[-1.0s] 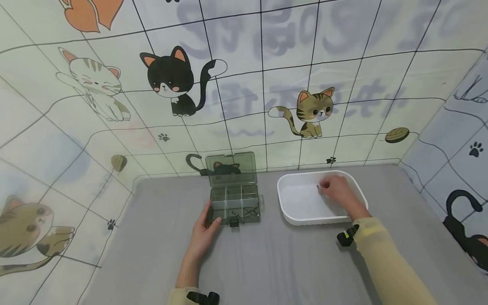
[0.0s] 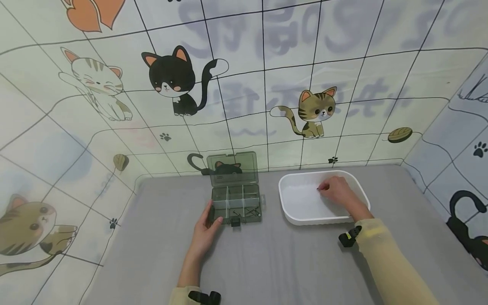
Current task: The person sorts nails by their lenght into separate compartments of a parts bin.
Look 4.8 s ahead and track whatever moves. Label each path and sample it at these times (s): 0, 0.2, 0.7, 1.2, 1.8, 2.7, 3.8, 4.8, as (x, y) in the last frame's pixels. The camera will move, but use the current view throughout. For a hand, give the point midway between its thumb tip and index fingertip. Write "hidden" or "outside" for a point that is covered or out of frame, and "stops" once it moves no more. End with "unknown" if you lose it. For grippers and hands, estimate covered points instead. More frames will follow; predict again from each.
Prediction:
small dark nail: (319, 189) (316, 188) (307, 187) (291, 189) (262, 194) (235, 200) hidden hidden
right hand: (324, 192) (321, 192) (312, 189) (297, 192) (267, 196) (239, 201) (259, 201) (329, 205)

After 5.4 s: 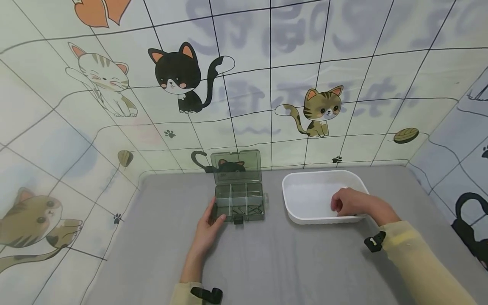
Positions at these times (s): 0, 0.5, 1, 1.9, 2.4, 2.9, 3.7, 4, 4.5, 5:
small dark nail: hidden hidden hidden hidden hidden (315, 207) (302, 195) (292, 192) (265, 192) (245, 195)
right hand: (341, 214) (347, 214) (350, 212) (328, 216) (326, 217) (319, 210) (309, 197) (299, 194) (269, 194) (252, 198)

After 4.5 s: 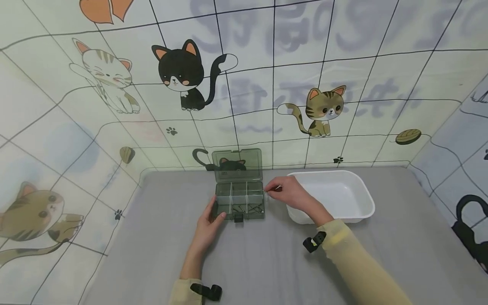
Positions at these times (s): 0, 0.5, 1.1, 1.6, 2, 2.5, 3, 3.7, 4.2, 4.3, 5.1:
translucent green parts bin lid: (238, 165) (238, 165) (238, 165) (238, 165) (238, 165) (238, 165) (238, 165) (237, 163) (236, 166) (236, 168) (238, 181)
small dark nail: (266, 191) (247, 193) (237, 197) hidden hidden hidden hidden hidden hidden hidden hidden
left hand: (223, 204) (223, 204) (223, 204) (223, 204) (223, 205) (217, 203) (213, 176) (220, 165) (220, 165) (218, 166) (222, 180)
right hand: (270, 192) (253, 196) (243, 199) (242, 199) (247, 198) (265, 183) (269, 169) (262, 162) (261, 165) (260, 166) (257, 184)

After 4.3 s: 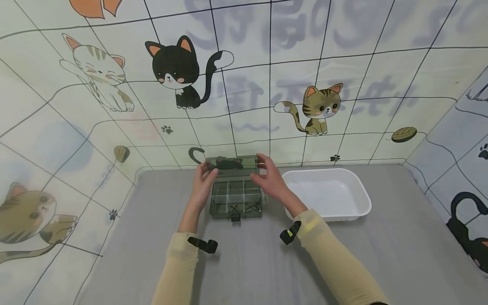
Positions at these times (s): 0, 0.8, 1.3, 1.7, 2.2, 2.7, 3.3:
translucent green parts bin lid: (233, 167) (235, 180) (236, 191) (237, 194) stops
left hand: (215, 165) (219, 179) (223, 191) (224, 195) stops
right hand: (257, 164) (254, 183) (257, 197) (259, 202) (260, 206) (255, 206) (243, 215)

